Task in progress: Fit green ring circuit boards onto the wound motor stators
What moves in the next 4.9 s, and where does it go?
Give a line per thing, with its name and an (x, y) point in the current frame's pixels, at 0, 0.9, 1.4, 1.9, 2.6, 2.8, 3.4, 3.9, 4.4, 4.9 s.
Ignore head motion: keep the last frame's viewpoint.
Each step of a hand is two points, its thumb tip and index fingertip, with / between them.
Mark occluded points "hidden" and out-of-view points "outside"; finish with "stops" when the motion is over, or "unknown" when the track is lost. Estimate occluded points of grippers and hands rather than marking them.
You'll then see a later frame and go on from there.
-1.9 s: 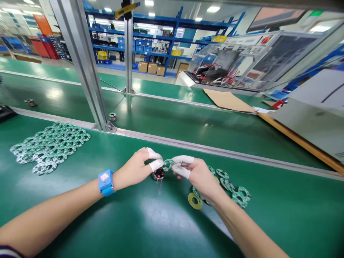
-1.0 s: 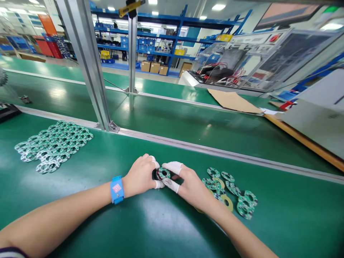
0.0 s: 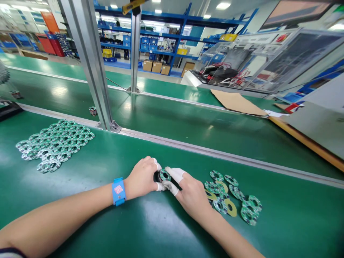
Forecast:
wound motor stator: (160, 177) (173, 180) (166, 183) (145, 124) stops
green ring circuit board: (165, 176) (173, 176) (168, 180) (144, 121) stops
wound motor stator: hidden hidden hidden hidden (163, 194) (166, 197) (170, 199) (170, 199) (165, 192) (162, 193)
green ring circuit board: hidden hidden hidden hidden hidden hidden hidden (182, 195) (180, 188) (168, 193)
left hand: (167, 188)/(160, 175) (162, 189)/(161, 191) (168, 173)/(167, 163) (155, 154)/(157, 131) (164, 209)/(177, 184) (165, 206)/(174, 193) (156, 193)/(176, 184) (177, 196)/(168, 208) (170, 209)/(159, 190) (171, 204)/(158, 193)

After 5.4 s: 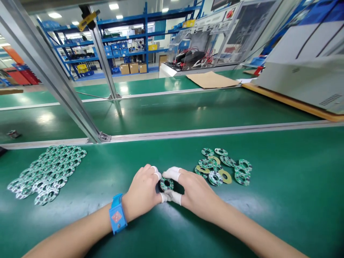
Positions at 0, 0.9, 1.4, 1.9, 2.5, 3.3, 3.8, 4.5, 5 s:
wound motor stator: (163, 187) (169, 187) (145, 128) hidden hidden hidden (78, 135) stops
green ring circuit board: (167, 185) (171, 184) (147, 125) hidden hidden hidden (77, 133) stops
bunch of wound motor stators: hidden hidden hidden hidden hidden outside hidden (185, 250) (185, 250)
wound motor stator: hidden hidden hidden hidden hidden hidden hidden outside (177, 184)
left hand: (169, 194)/(160, 185) (164, 200)/(166, 201) (147, 130)/(144, 132) unknown
right hand: (168, 192)/(162, 181) (176, 195)/(169, 179) (178, 180)/(172, 168) unknown

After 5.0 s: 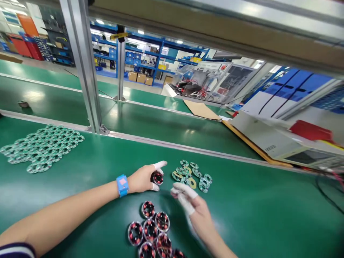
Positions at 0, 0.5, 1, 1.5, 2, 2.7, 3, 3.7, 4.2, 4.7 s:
wound motor stator: (157, 178) (157, 172) (153, 162) (153, 165) (155, 167) stops
green ring circuit board: hidden hidden hidden hidden (183, 161) (164, 158) (156, 164) (156, 161) (158, 163) (158, 166)
left hand: (157, 190)/(166, 163) (155, 185)/(159, 154) (154, 176)/(157, 150) (153, 174)/(160, 165) (153, 179)/(161, 167) (162, 179)/(154, 168) (157, 179)/(152, 172) (158, 177)/(151, 171) (156, 179)/(152, 172) (153, 177)/(151, 172)
right hand: (175, 195)/(169, 185) (162, 178)/(162, 166) (155, 174)/(154, 161) (156, 182)/(154, 186) (185, 161)/(185, 162) (163, 167)/(163, 161) (158, 174)/(155, 165) (159, 171)/(157, 164) (158, 172)/(157, 165) (154, 175)/(153, 166)

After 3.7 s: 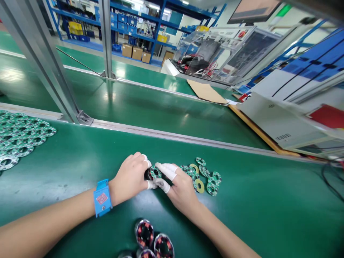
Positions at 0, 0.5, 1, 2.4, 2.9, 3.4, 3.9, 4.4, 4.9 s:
wound motor stator: (151, 174) (156, 174) (165, 181) (133, 116) outside stops
green ring circuit board: (155, 172) (162, 173) (167, 178) (134, 112) outside stops
wound motor stator: (144, 233) (144, 233) (144, 233) (142, 233) (157, 170) (154, 169) stops
left hand: (157, 180)/(148, 173) (153, 182)/(148, 172) (150, 180)/(147, 173) (135, 119)/(131, 115) (148, 182)/(163, 155) (155, 176)/(160, 171) (155, 181)/(160, 170) (155, 181)/(158, 173) (153, 180)/(158, 173)
right hand: (158, 177)/(155, 164) (157, 177)/(155, 165) (151, 180)/(150, 167) (152, 231)/(132, 224) (160, 180)/(155, 161) (153, 194)/(148, 191) (185, 177)/(180, 173) (195, 175)/(180, 166) (198, 171)/(187, 163)

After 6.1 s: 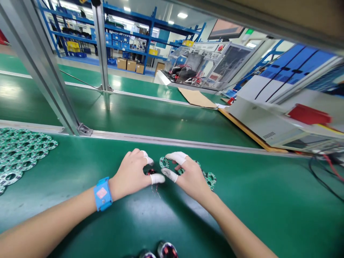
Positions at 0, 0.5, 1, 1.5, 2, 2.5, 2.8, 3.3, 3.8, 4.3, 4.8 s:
wound motor stator: (150, 171) (149, 176) (148, 175) (156, 176) (160, 177) (164, 186) (146, 134) (37, 117) stops
green ring circuit board: (164, 163) (149, 172) (150, 172) (157, 172) (163, 174) (169, 185) (148, 130) (35, 114) stops
wound motor stator: (168, 251) (168, 251) (168, 251) (168, 251) (168, 251) (168, 251) (174, 236) (153, 173) stops
left hand: (159, 173)/(153, 173) (152, 183)/(146, 176) (152, 183)/(145, 176) (146, 180)/(151, 183) (149, 186)/(149, 186) (147, 184)/(153, 180) (141, 142)/(140, 139) (147, 182)/(157, 156) (152, 183)/(161, 157) (150, 181)/(161, 164) (153, 181)/(159, 175)
right hand: (163, 170)/(163, 159) (156, 179)/(153, 168) (155, 178)/(152, 168) (154, 180)/(149, 167) (157, 181)/(151, 169) (165, 184)/(157, 174) (181, 247)/(158, 255) (156, 182)/(152, 169) (153, 178)/(154, 178) (165, 178)/(156, 182) (155, 197)/(151, 198)

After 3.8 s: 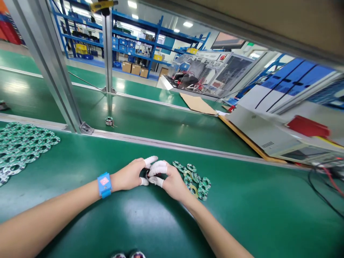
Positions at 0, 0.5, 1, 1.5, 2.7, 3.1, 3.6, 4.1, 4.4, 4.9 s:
wound motor stator: (148, 174) (149, 174) (150, 175) (151, 175) (148, 176) (160, 178) (151, 178) (150, 175) stops
green ring circuit board: hidden hidden hidden (170, 164) (108, 176) (155, 170) (159, 168) (164, 167) (153, 174) (152, 173)
left hand: (147, 183)/(158, 158) (145, 181)/(157, 165) (148, 180)/(155, 175) (143, 166)/(154, 158) (107, 185)/(111, 173) (158, 178)/(149, 169) (160, 166)/(153, 170) (156, 190)/(148, 174) (153, 184)/(147, 175) (152, 184)/(146, 175)
right hand: (149, 178)/(149, 178) (159, 179)/(151, 181) (149, 196)/(146, 197) (170, 168)/(169, 161) (152, 177)/(145, 175) (158, 168)/(155, 168) (156, 175)/(155, 161) (162, 172)/(162, 166) (154, 180)/(152, 168) (155, 178)/(153, 169)

